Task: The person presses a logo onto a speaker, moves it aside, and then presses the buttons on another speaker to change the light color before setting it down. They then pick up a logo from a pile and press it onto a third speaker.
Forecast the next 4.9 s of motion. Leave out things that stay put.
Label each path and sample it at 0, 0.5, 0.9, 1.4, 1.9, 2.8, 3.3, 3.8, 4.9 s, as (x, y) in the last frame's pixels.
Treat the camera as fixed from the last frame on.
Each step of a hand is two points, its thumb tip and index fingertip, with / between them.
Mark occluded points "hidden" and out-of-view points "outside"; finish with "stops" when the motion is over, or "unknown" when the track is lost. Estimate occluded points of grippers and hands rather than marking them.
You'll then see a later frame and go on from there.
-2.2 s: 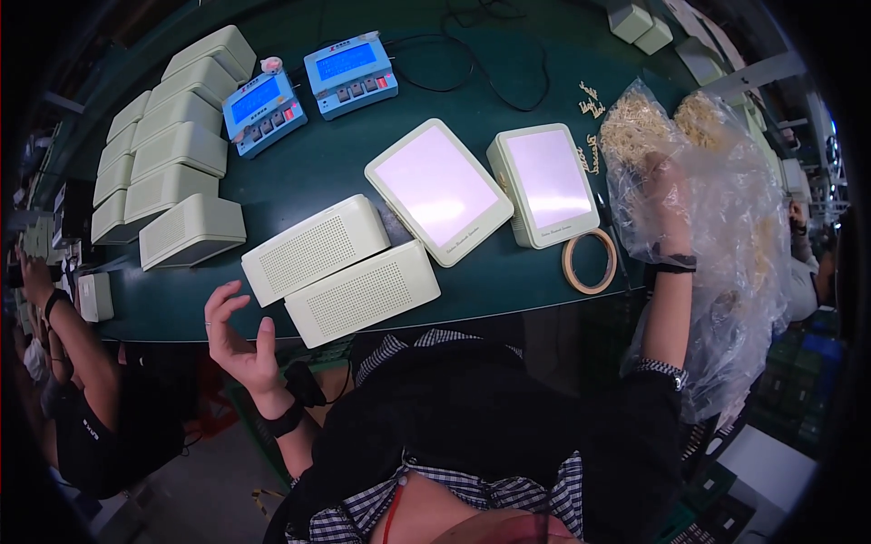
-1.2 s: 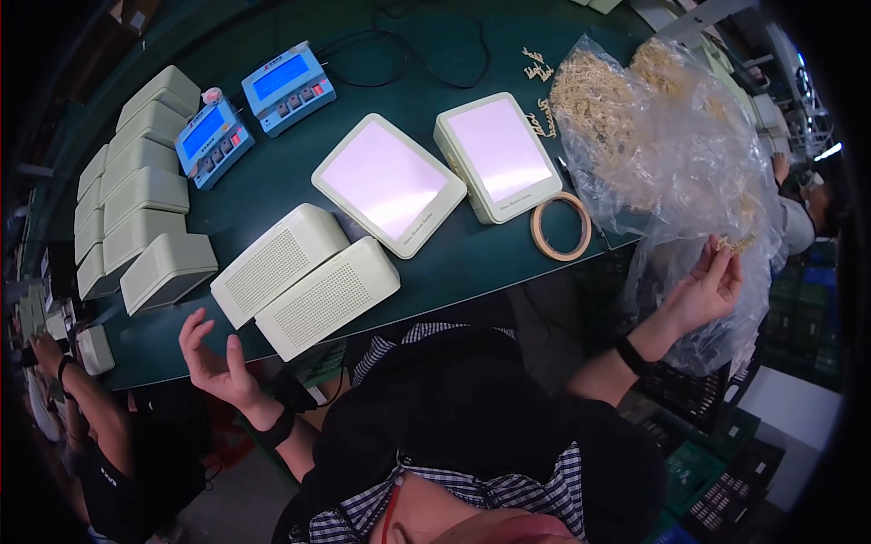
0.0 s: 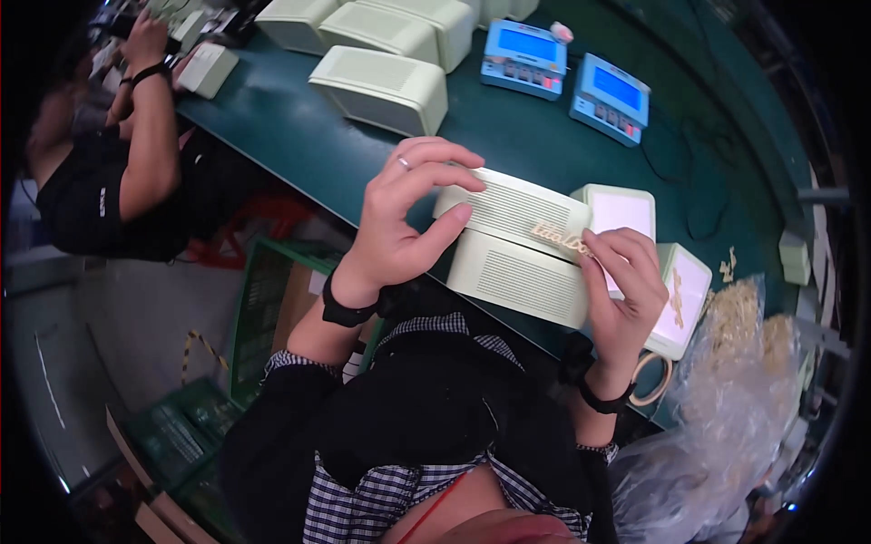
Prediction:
pale green speaker: (517, 211) (509, 209) (508, 210) (507, 209) (506, 208) (505, 205) (504, 210) (521, 208) (496, 204)
pale green speaker: (520, 279) (520, 279) (520, 279) (520, 279) (520, 279) (520, 279) (520, 279) (520, 279) (492, 261)
gold script logo: (559, 238) (525, 213) (524, 210) (513, 208) (514, 208) (509, 210) (507, 213) (527, 218) (500, 211)
left hand: (458, 212)/(467, 187) (452, 203)/(459, 185) (460, 207)/(467, 188) (471, 206)/(476, 186) (485, 216)/(491, 195) (483, 215)/(488, 191) (497, 203)/(482, 166) (515, 196)/(503, 158) (522, 207)/(483, 186)
right hand: (586, 258)/(590, 233) (554, 231)/(552, 203) (553, 232)/(551, 203) (550, 229)/(547, 200) (543, 228)/(544, 201) (538, 223)/(552, 192) (528, 213)/(540, 200) (549, 222)/(567, 177) (503, 266)/(556, 185)

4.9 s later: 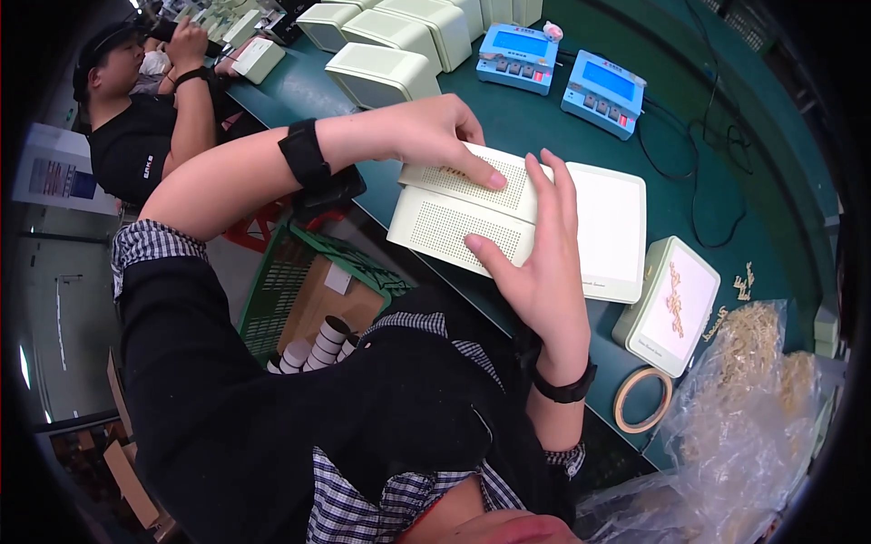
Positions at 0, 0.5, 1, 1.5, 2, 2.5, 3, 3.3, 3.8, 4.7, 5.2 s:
pale green speaker: (470, 178) (473, 176) (481, 177) (479, 176) (479, 176) (479, 176) (479, 176) (476, 164) (494, 175) (491, 170) (485, 174)
pale green speaker: (460, 233) (463, 233) (471, 235) (468, 241) (468, 241) (471, 237) (468, 233) (472, 228) (492, 236) (472, 229) (464, 232)
gold script logo: (464, 175) (473, 173) (484, 178) stops
gold script logo: (675, 313) (675, 313) (675, 313) (676, 311) (629, 304) (474, 241) (464, 234) (466, 224) (482, 237) (472, 229) (462, 227)
left hand: (496, 183)/(468, 169) (486, 163)/(460, 168) (464, 177)/(472, 157) (401, 147)/(422, 130) (374, 169)/(382, 149) (413, 215)/(416, 187) (431, 219)/(430, 180) (454, 218)/(433, 126) (471, 233)/(437, 133) (474, 234)/(408, 161) (478, 238)/(422, 171)
right hand: (469, 238)/(530, 160) (474, 235)/(532, 161) (479, 236)/(536, 161) (675, 323)/(687, 305) (629, 316)/(639, 306) (482, 268)/(473, 237) (480, 265)/(464, 230) (482, 259)/(481, 219) (501, 234)/(564, 177) (479, 264)/(533, 207) (473, 265)/(520, 208)

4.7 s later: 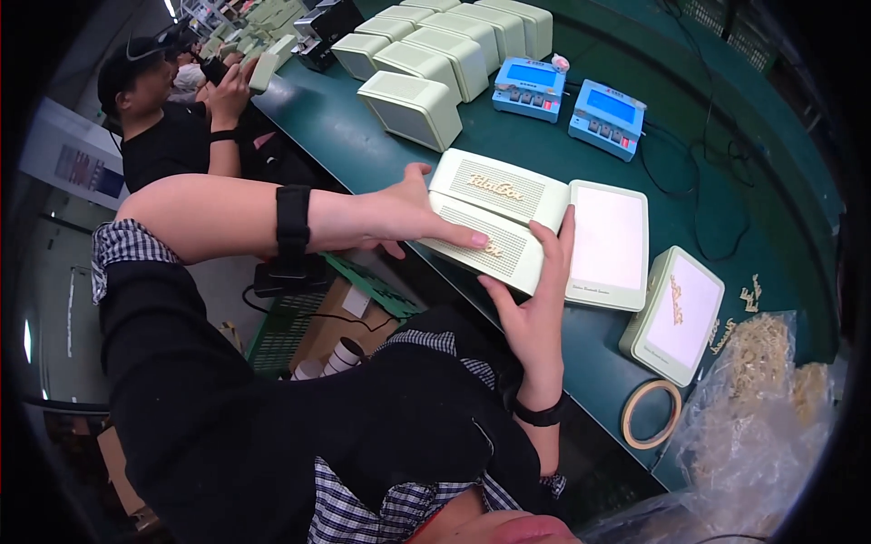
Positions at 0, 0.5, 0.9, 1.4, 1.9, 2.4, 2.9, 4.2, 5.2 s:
pale green speaker: (498, 186) (492, 189) (501, 189) (500, 185) (501, 202) (431, 181) (437, 193) stops
pale green speaker: (480, 242) (471, 243) (480, 242) (480, 241) (471, 270) (492, 295) (478, 287) stops
gold script logo: (480, 243) (474, 240) (469, 237) (480, 242) (460, 270) hidden hidden hidden hidden
left hand: (480, 244)/(423, 181) (484, 246)/(436, 189) (491, 250)/(445, 179) (469, 227)/(448, 149) (478, 225)/(498, 191) (398, 222)/(406, 182) (399, 223)/(425, 163) (403, 223)/(436, 160) (412, 226)/(455, 151)
right hand: (486, 274)/(535, 218) (479, 274)/(523, 219) (484, 273)/(526, 218) (486, 271)/(532, 217) (492, 305)/(520, 265) (491, 354)/(498, 314) (466, 333)/(473, 236) stops

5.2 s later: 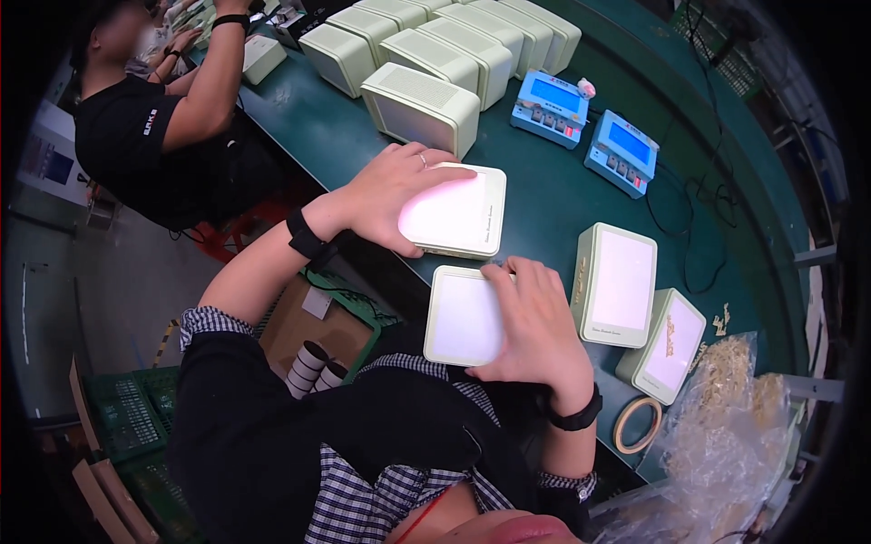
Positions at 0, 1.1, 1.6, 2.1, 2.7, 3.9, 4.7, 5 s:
pale green speaker: (448, 209) (450, 195) (430, 201) (432, 200) (425, 204) stops
pale green speaker: (485, 318) (518, 297) (522, 302) (522, 302) (568, 248) (536, 236) stops
pale green speaker: (616, 284) (616, 284) (628, 281) (631, 269) (680, 268) (658, 249) (654, 244) (652, 241)
left hand: (413, 248)/(471, 171) (421, 245)/(466, 164) (399, 244)/(449, 167) (403, 253)/(453, 177) (559, 313)/(591, 246) (612, 184)/(631, 213) (623, 186)/(634, 210) (619, 182)/(632, 210)
right hand: (480, 361)/(491, 271) (497, 343)/(525, 267) (580, 294)/(645, 263) (602, 287)/(665, 253) (705, 308)/(691, 229) (652, 320)/(638, 254) (670, 317)/(649, 259) (648, 322)/(642, 252)

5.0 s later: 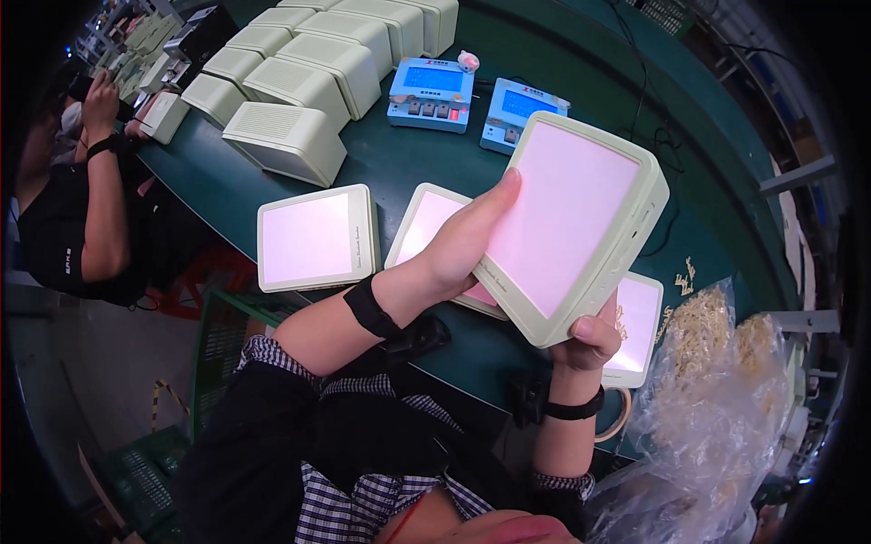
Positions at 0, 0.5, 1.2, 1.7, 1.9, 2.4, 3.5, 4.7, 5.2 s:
pale green speaker: (566, 227) (566, 226) (567, 227) (573, 228) (573, 226) (571, 240) (575, 245) (580, 235) (658, 249)
left hand: (510, 166)/(545, 188) (513, 166)/(543, 189) (510, 164)/(541, 186) (518, 172)/(539, 189) (519, 173)/(537, 185) (525, 180)/(540, 187) (526, 182)/(540, 189) (507, 176)/(537, 190) (537, 205)/(559, 204)
right hand: (576, 323)/(565, 235) (578, 321)/(571, 234) (572, 320)/(567, 234) (630, 285)/(595, 243) (631, 283)/(599, 243) (630, 287)/(603, 247) (630, 290)/(605, 242) (604, 273)/(590, 213) (640, 279)/(676, 225)

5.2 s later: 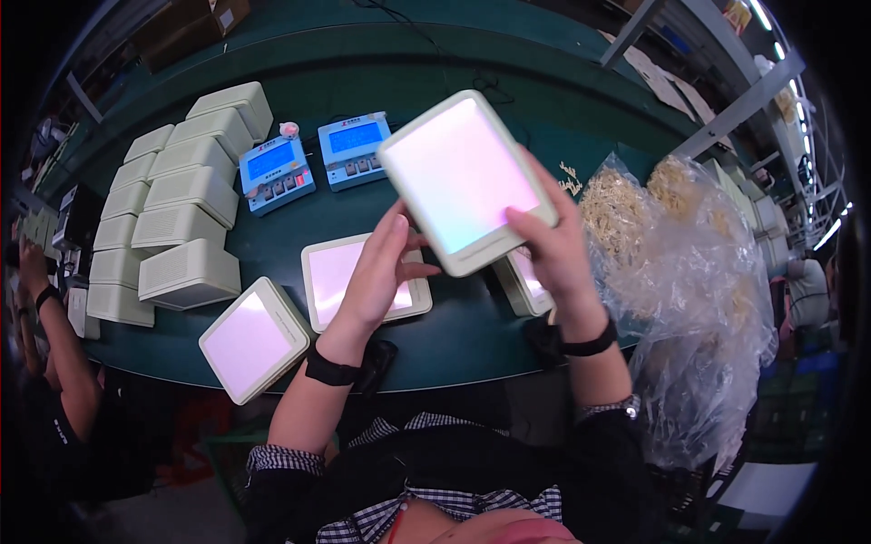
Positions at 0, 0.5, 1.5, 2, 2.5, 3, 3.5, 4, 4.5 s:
pale green speaker: (465, 182) (543, 65) (536, 92) stops
pale green speaker: (531, 276) (531, 276) (518, 227) (427, 179) (380, 216) (414, 241) (410, 247) (411, 246) (416, 240)
gold script logo: (523, 254) (523, 254) (500, 246) (434, 327) stops
left hand: (390, 210)/(413, 197) (426, 246)/(438, 227) (434, 227)/(442, 209) (434, 234)/(396, 180) (376, 226)/(352, 188) (426, 257)/(369, 185) (441, 265)/(366, 180) (450, 264)/(373, 181) (452, 257)/(373, 182)
right hand: (502, 209)/(512, 148) (547, 68)/(562, 48) (537, 264)/(533, 198) (469, 207)/(431, 195) (432, 318)/(436, 262) (460, 286)/(433, 184) (465, 284)/(439, 186) (476, 271)/(451, 192) (490, 272)/(451, 197)

